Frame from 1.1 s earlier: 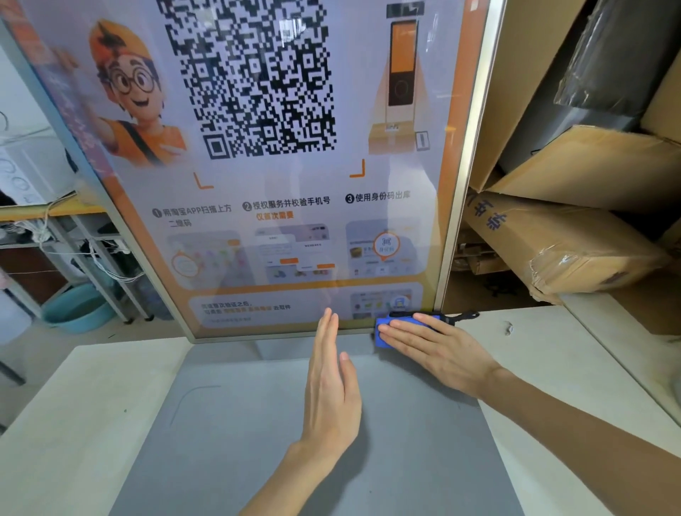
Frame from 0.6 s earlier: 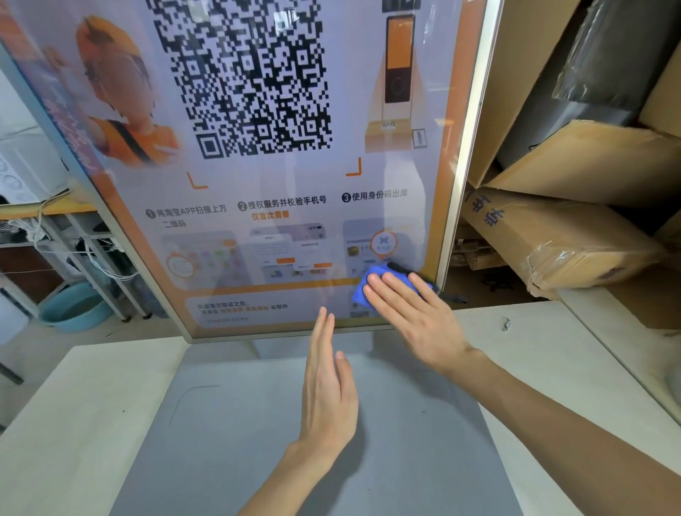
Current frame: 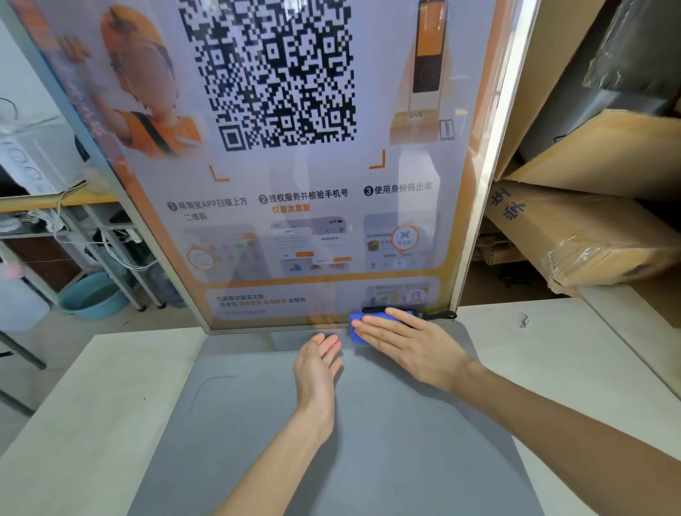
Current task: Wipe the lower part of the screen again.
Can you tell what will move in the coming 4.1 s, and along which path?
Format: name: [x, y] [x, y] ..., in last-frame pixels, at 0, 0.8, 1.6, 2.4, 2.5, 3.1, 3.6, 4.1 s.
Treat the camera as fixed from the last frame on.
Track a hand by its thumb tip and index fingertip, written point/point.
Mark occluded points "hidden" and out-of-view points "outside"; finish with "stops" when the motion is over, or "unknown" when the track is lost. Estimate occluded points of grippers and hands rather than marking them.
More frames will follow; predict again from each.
blue cleaning cloth with black trim: [378, 323] [363, 326] [260, 279] [251, 319] [235, 299] [221, 326] [332, 329] [439, 329]
left hand: [317, 345]/[328, 335] [276, 343]/[313, 336] [220, 346]/[259, 336] [197, 356]/[236, 340] [194, 357]/[234, 339] [183, 368]/[220, 357] [239, 366]/[269, 356] [308, 360]/[334, 351]
right hand: [396, 340]/[363, 322] [382, 340]/[349, 324] [286, 298]/[248, 270] [268, 338]/[233, 320] [256, 314]/[220, 292] [239, 347]/[205, 330] [354, 350]/[324, 338] [482, 349]/[432, 327]

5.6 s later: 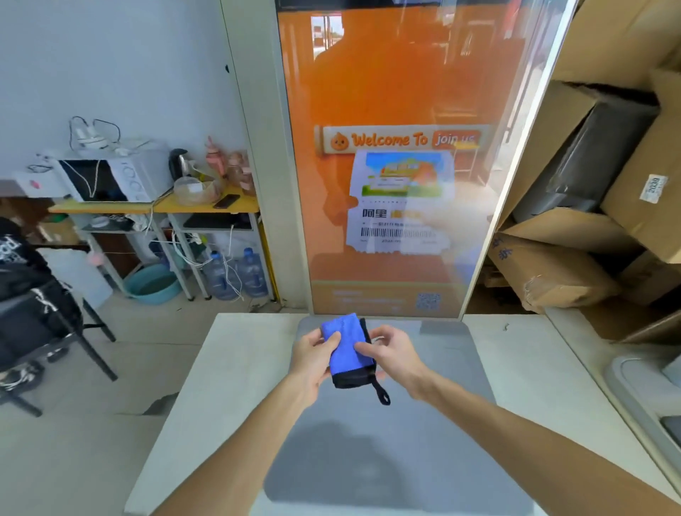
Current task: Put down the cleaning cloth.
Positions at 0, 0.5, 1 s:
blue cleaning cloth with black trim: [348, 350] [301, 452] [298, 475]
left hand: [338, 337]/[342, 330] [297, 434]/[295, 428] [296, 456]/[286, 446]
right hand: [358, 348]/[363, 344] [312, 456]/[319, 448] [308, 475]/[319, 469]

